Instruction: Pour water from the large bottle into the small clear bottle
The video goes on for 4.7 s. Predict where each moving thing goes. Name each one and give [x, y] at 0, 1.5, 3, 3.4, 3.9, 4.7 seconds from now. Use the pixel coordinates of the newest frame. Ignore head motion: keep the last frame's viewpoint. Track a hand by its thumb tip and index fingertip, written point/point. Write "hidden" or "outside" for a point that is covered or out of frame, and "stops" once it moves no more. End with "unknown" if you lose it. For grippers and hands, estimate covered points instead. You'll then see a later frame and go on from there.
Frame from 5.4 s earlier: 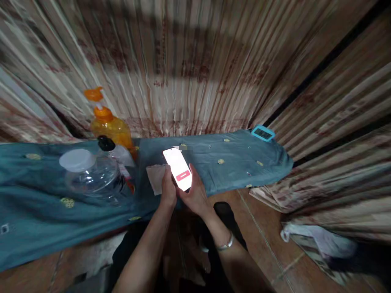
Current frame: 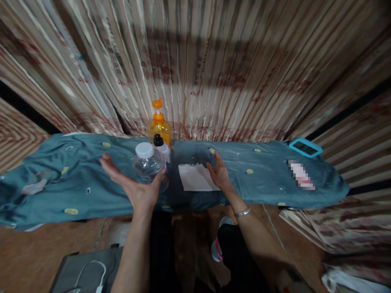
large clear water bottle: [151, 168] [184, 161] [199, 163] stops
white bottle cap: [144, 149] [181, 142] [205, 145] [206, 146] [206, 144] hidden
left hand: [166, 169]/[106, 154] [194, 166]/[176, 154] [207, 171]/[192, 156] stops
right hand: [205, 162]/[211, 151] [205, 166]/[205, 161] [195, 149]/[195, 145] [199, 151]/[209, 148] [204, 154]/[206, 150] [205, 154]/[202, 147]

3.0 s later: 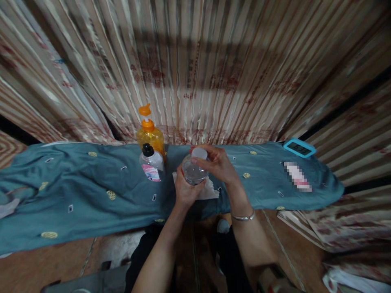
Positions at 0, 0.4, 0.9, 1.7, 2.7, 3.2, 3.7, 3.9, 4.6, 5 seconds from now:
white bottle cap: [199, 155] [201, 154] [201, 153] hidden hidden [205, 146] [234, 174] [246, 180] [249, 187] [249, 187]
right hand: [188, 159]/[189, 153] [194, 160]/[205, 156] [199, 163]/[201, 158] [200, 163]/[196, 155] [196, 161]/[195, 150] [204, 153]/[197, 145] [230, 168]/[232, 171] [241, 178]/[244, 178] [203, 178]/[210, 160] [186, 185]/[199, 162]

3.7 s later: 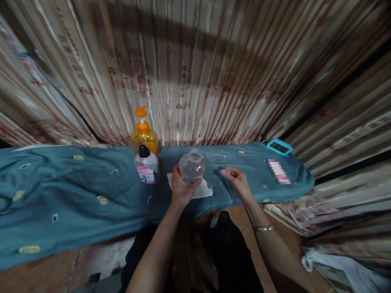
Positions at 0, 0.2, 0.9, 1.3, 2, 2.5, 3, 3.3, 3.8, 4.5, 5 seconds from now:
white bottle cap: [225, 173] [236, 178] [240, 184] stops
small clear bottle with pink label: [147, 168] [147, 168] [147, 168] [147, 168] [147, 168] [147, 168] [153, 174] [156, 178] [182, 192] [211, 207] [212, 204]
black bottle cap: [144, 151] [144, 151] [144, 151] [144, 151] [144, 151] [144, 151] [145, 156] [147, 159] [181, 169] [228, 186] [229, 183]
left hand: [199, 179]/[183, 164] [199, 179]/[184, 165] [199, 181]/[179, 162] [197, 183]/[182, 164] [183, 189]/[171, 171] [162, 172]/[123, 161] unknown
right hand: [222, 167]/[224, 170] [232, 176]/[234, 176] [198, 177]/[203, 160] [182, 185]/[193, 163] [182, 182]/[190, 165] [182, 183]/[191, 164] [182, 183]/[191, 167] [182, 184]/[190, 165] [208, 175]/[204, 158] [217, 191]/[216, 183] [223, 190]/[219, 179]

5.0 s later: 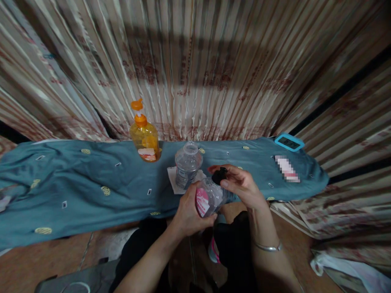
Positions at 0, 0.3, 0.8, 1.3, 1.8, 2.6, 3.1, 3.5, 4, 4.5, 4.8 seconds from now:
small clear bottle with pink label: [208, 198] [210, 198] [210, 195] [211, 195] [211, 195] [212, 194] [213, 192] [210, 193] [208, 195] [201, 194] [145, 167]
black bottle cap: [219, 175] [222, 175] [222, 173] [223, 172] [224, 172] [224, 173] [239, 162] [238, 165] [227, 176] stops
left hand: [212, 214]/[204, 184] [213, 213]/[205, 183] [213, 210]/[206, 183] [214, 210]/[206, 182] [214, 211]/[206, 183] [214, 210]/[207, 182] [214, 211]/[206, 182] [211, 210]/[204, 182] [210, 212]/[202, 183] [205, 211]/[191, 180] [167, 175]/[140, 160]
right hand: [216, 183]/[214, 172] [213, 184]/[217, 173] [216, 181]/[216, 171] [215, 184]/[215, 171] [217, 182]/[217, 170] [224, 178]/[217, 164] [238, 168]/[231, 160] [234, 162]/[236, 164] [223, 179]/[223, 175] [212, 175]/[217, 163] [186, 188]/[199, 163]

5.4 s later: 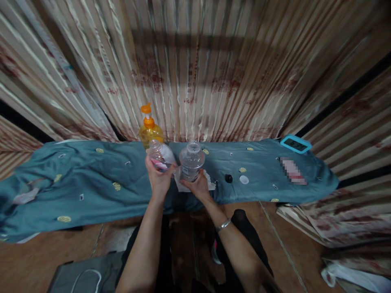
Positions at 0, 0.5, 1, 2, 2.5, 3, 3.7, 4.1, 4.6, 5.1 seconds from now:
large clear water bottle: [191, 164] [208, 167] [219, 172] [226, 180] [237, 183] [261, 180] [236, 166] [216, 175] [212, 177] [214, 177]
small clear bottle with pink label: [162, 158] [172, 159] [188, 165] [194, 162] [194, 162] [194, 162] [187, 163] stops
left hand: [174, 164]/[154, 153] [183, 166]/[168, 155] [194, 177]/[182, 158] [230, 208]/[207, 167] [229, 199]/[216, 183] [222, 196]/[201, 155] [194, 168]/[181, 155] [191, 171]/[181, 154] stops
right hand: [180, 180]/[191, 168] [195, 181]/[203, 173] [206, 190]/[213, 180] [204, 213]/[205, 190] [239, 195]/[211, 193] [242, 191]/[217, 190] [245, 181]/[228, 182] [233, 187]/[222, 189] [232, 187]/[224, 188] [234, 187]/[229, 185]

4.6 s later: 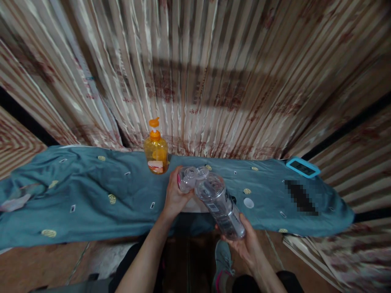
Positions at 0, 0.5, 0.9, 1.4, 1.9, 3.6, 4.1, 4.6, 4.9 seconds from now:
large clear water bottle: [219, 203] [222, 203] [225, 203] [228, 201] [228, 201] [236, 200] [238, 203] [238, 210] [237, 209]
small clear bottle with pink label: [186, 180] [187, 180] [189, 181] [193, 183] [195, 183] hidden [194, 179] stops
left hand: [193, 188]/[182, 168] [192, 189]/[182, 168] [193, 191]/[184, 170] [197, 195]/[188, 170] [200, 196]/[192, 170] unknown
right hand: [238, 214]/[228, 212] [240, 214]/[234, 209] [244, 213]/[238, 209] [247, 211]/[241, 205] [246, 211]/[238, 208] [256, 216]/[252, 206] [255, 227]/[256, 202] [255, 237]/[255, 215] [253, 239]/[255, 213]

